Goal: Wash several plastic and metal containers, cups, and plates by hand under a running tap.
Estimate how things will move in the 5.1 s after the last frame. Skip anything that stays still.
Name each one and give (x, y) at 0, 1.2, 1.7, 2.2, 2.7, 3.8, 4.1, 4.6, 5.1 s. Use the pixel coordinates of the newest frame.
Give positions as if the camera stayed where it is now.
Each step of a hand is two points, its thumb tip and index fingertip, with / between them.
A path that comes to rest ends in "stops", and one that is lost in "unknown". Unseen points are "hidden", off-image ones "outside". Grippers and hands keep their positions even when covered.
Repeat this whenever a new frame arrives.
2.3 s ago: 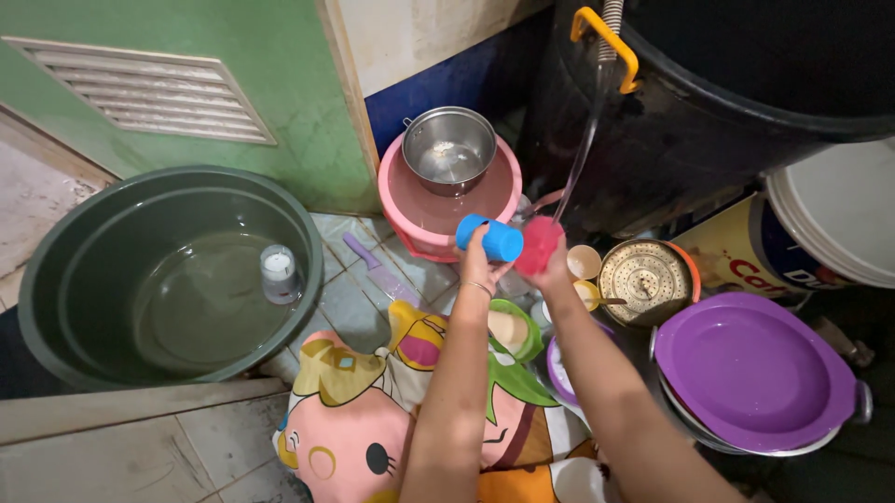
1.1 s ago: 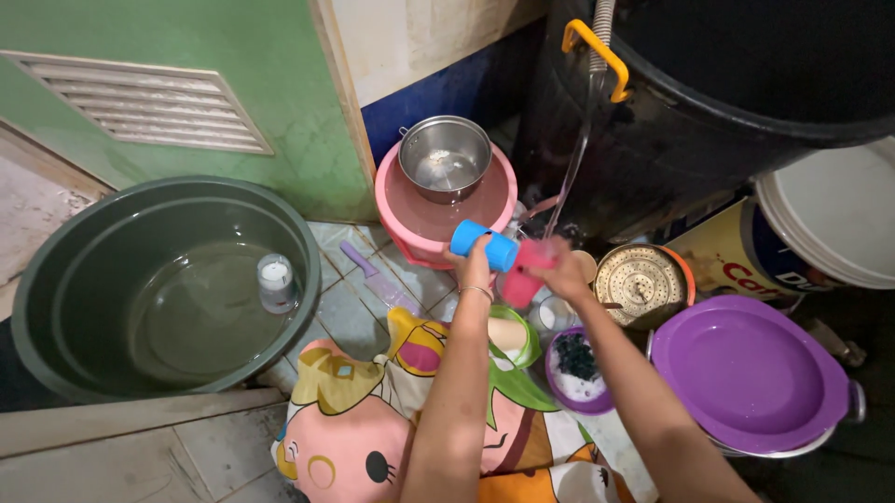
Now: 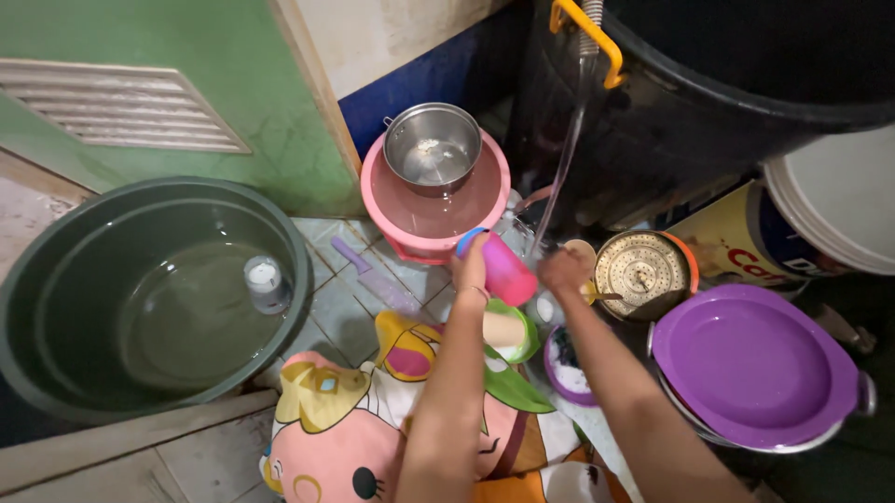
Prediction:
blue plastic cup: (471, 242) (445, 240) (445, 239) (445, 239) (445, 241) (480, 240) hidden hidden hidden
pink plastic cup: (503, 271) (486, 255) (488, 254) (486, 256) (488, 258) (490, 244) (464, 243) (453, 246) (454, 242)
beige plastic cup: (578, 256) (530, 271) (540, 253) (527, 250) (534, 257) (526, 278) (501, 262) (494, 258) (494, 255)
clear plastic cup: hidden hidden hidden hidden hidden hidden (523, 295) (530, 279) (538, 275)
left hand: (489, 235)/(466, 244) (449, 227)/(464, 224) (451, 225)/(462, 226) (451, 228)/(463, 227) (452, 228)/(459, 230) (490, 233)/(469, 237) (478, 234)/(487, 235) (460, 231)/(476, 230) (461, 230)/(476, 230)
right hand: (541, 255)/(549, 254) (556, 252)/(532, 254) (531, 257)/(571, 214) (559, 220)/(521, 222) (519, 263)/(553, 234) (516, 252)/(502, 259) (519, 230)/(499, 248) (506, 292)/(522, 261) (566, 246)/(541, 252)

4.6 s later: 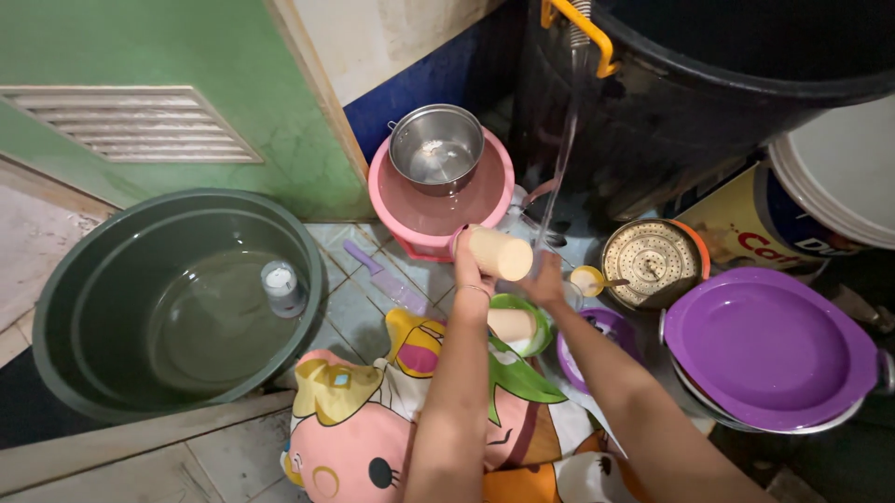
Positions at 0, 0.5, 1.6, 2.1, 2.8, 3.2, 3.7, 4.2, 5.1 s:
blue plastic cup: hidden hidden hidden hidden (433, 244) (446, 226) hidden hidden hidden
pink plastic cup: (457, 243) (458, 239) (457, 239) (456, 241) (439, 244) (453, 227) (461, 227) hidden hidden
beige plastic cup: (498, 253) (498, 250) (499, 246) (499, 247) (482, 244) (492, 243) (503, 246) (464, 223) (296, 287)
clear plastic cup: (536, 272) (543, 268) (535, 262) (545, 262) (553, 240) (563, 283) (555, 283) (496, 245) (295, 282)
left hand: (464, 228)/(480, 226) (464, 226)/(479, 226) (463, 222)/(473, 228) (465, 223)/(475, 230) (454, 221)/(438, 256) (469, 213)/(437, 231) (484, 216)/(457, 227) (449, 239)/(416, 182) (308, 309)/(291, 283)
right hand: (512, 288)/(527, 255) (570, 238)/(546, 246) (534, 249)/(560, 204) (566, 218)/(531, 227) (538, 236)/(586, 198) (548, 250)/(527, 241) (538, 244)/(524, 257) (471, 191)/(440, 210) (331, 233)/(326, 224)

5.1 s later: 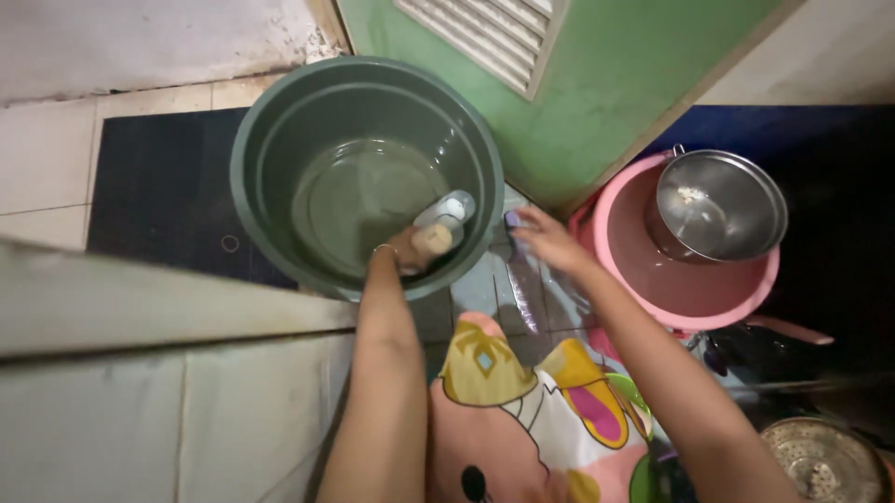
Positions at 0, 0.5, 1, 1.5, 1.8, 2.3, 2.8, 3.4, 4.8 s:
beige plastic cup: (434, 240) (427, 217) (438, 216) (460, 237) stops
clear plastic cup: (438, 236) (429, 214) (445, 208) (469, 228) stops
yellow plastic cup: (814, 494) (814, 494) (814, 494) (814, 494) (814, 494) (814, 494) (722, 443) (778, 432) (783, 421)
metal spoon: hidden hidden hidden hidden hidden (752, 465) (668, 372) hidden hidden
left hand: (428, 266)/(425, 229) (440, 236)/(418, 197) (435, 253)/(430, 231) (619, 340)/(590, 327) (686, 418)/(664, 401) (680, 399)/(676, 379) (675, 391)/(671, 378) (656, 384)/(658, 365) (654, 356)/(646, 352)
right hand: (518, 227)/(513, 211) (444, 218)/(433, 193) (540, 266)/(532, 239) (687, 411)/(692, 415) (701, 425)/(705, 425) (737, 470)/(772, 484) (661, 389)/(666, 390) (679, 408)/(695, 410) (729, 364)/(693, 345)

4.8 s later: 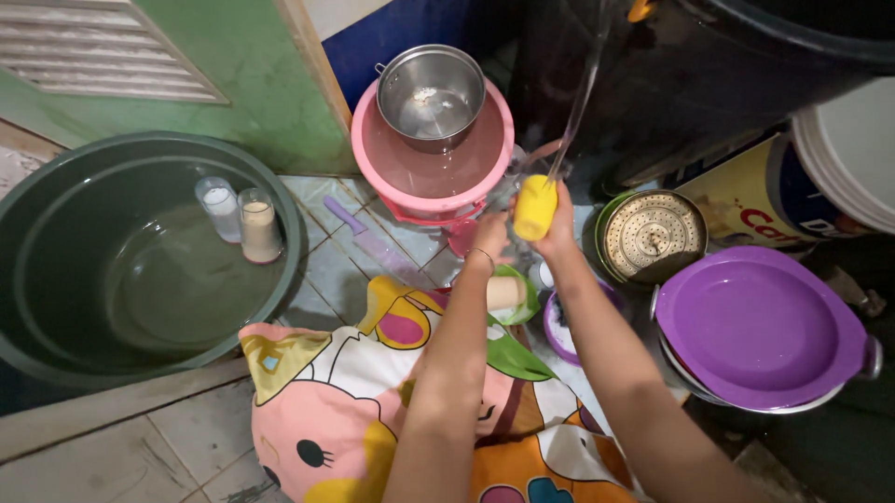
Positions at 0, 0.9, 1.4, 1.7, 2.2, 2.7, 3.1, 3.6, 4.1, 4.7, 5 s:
yellow plastic cup: (534, 207) (524, 215) (515, 206) (521, 199) (508, 194) (502, 191) (497, 192) (498, 201) (470, 194) (493, 190) (457, 191)
pink plastic cup: (463, 238) (463, 238) (463, 238) (463, 238) (506, 248) (525, 229) (526, 227) (531, 225) (521, 215) (526, 230) (498, 218)
left hand: (508, 214)/(507, 214) (515, 225)/(506, 204) (513, 198)/(505, 202) (510, 191)/(513, 191) (495, 186)/(500, 186) (492, 181)/(499, 183) (488, 180)/(499, 182) (506, 194)/(463, 183) (491, 195)/(446, 183) (504, 191)/(471, 190) (481, 178)/(448, 188)
right hand: (558, 182)/(524, 185) (532, 211)/(546, 191) (503, 242)/(489, 236) (520, 228)/(503, 218) (501, 230)/(495, 239) (514, 240)/(535, 215) (538, 213)/(537, 203) (525, 219)/(549, 201) (528, 221)/(551, 189) (526, 192)/(507, 205) (509, 241)/(499, 231)

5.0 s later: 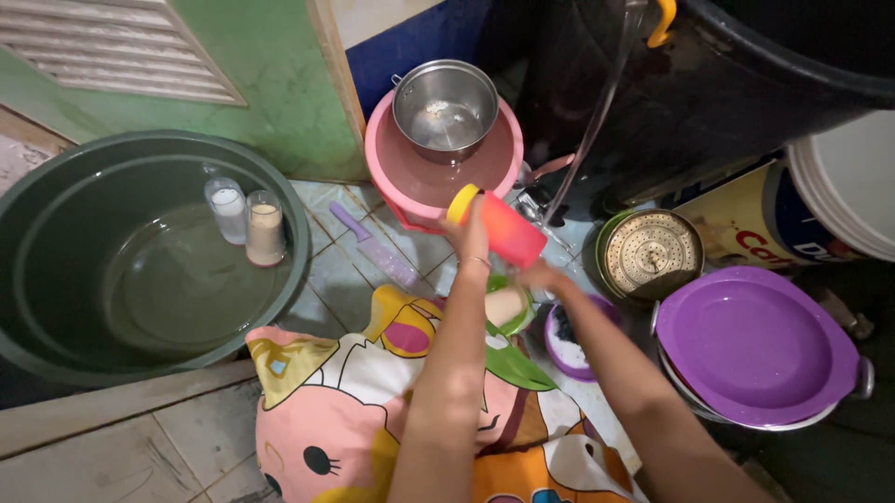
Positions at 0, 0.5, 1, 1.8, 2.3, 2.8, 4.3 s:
yellow plastic cup: (464, 205) (455, 210) (447, 209) (446, 211) (445, 209) (447, 208) (496, 211)
beige plastic cup: (505, 303) (532, 256) (531, 247) (523, 259) (540, 226) (540, 229) (533, 253)
left hand: (488, 194)/(454, 202) (473, 193)/(435, 217) (463, 193)/(435, 216) (463, 194)/(434, 216) (465, 195)/(432, 218) (465, 194)/(428, 221) (512, 207)/(502, 205)
right hand: (511, 257)/(501, 247) (502, 269)/(522, 241) (554, 220)/(520, 216) (514, 245)/(549, 222) (520, 242)/(552, 213) (568, 205)/(533, 202) (527, 214)/(508, 228)

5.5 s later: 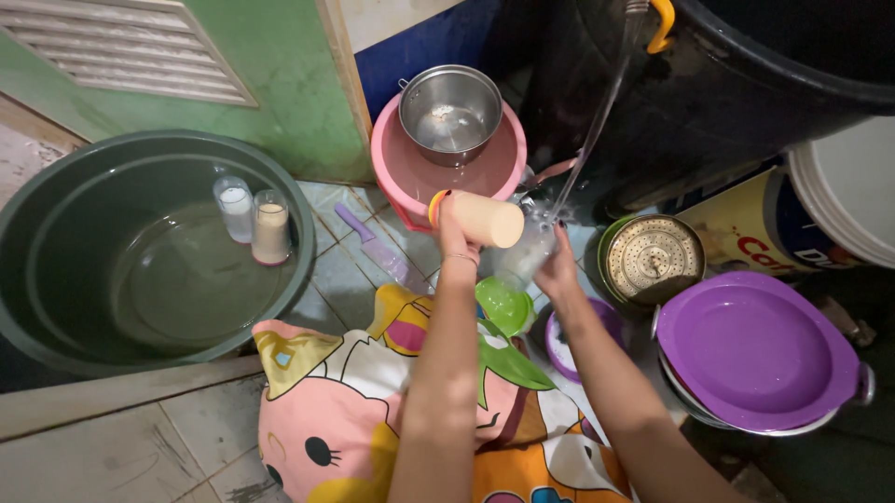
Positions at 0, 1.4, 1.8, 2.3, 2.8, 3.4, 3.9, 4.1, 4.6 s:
yellow plastic cup: (438, 208) (441, 210) (442, 204) (454, 192) (427, 215) hidden hidden hidden hidden
pink plastic cup: (445, 210) (448, 211) (450, 207) (462, 197) (434, 216) hidden hidden hidden hidden
beige plastic cup: (485, 219) (490, 222) (492, 224) (495, 224) (468, 248) (279, 189) (299, 253) (297, 248) (286, 252)
clear plastic cup: (527, 251) (537, 230) (543, 233) (544, 290) (502, 277) (283, 179) (300, 246) (299, 240) (287, 240)
left hand: (448, 193)/(457, 193) (453, 192)/(459, 196) (459, 190)/(438, 200) (482, 190)/(438, 196) (444, 227)/(421, 211) (301, 229)/(268, 179) (315, 278)/(283, 240) (313, 286)/(280, 248) (260, 281)/(240, 259)
right hand: (555, 225)/(538, 223) (555, 206)/(525, 208) (528, 252)/(551, 224) (540, 264)/(520, 251) (483, 234)/(463, 246) (319, 159)/(314, 181) (426, 235)/(419, 230) (477, 283)/(472, 277) (504, 330)/(496, 309)

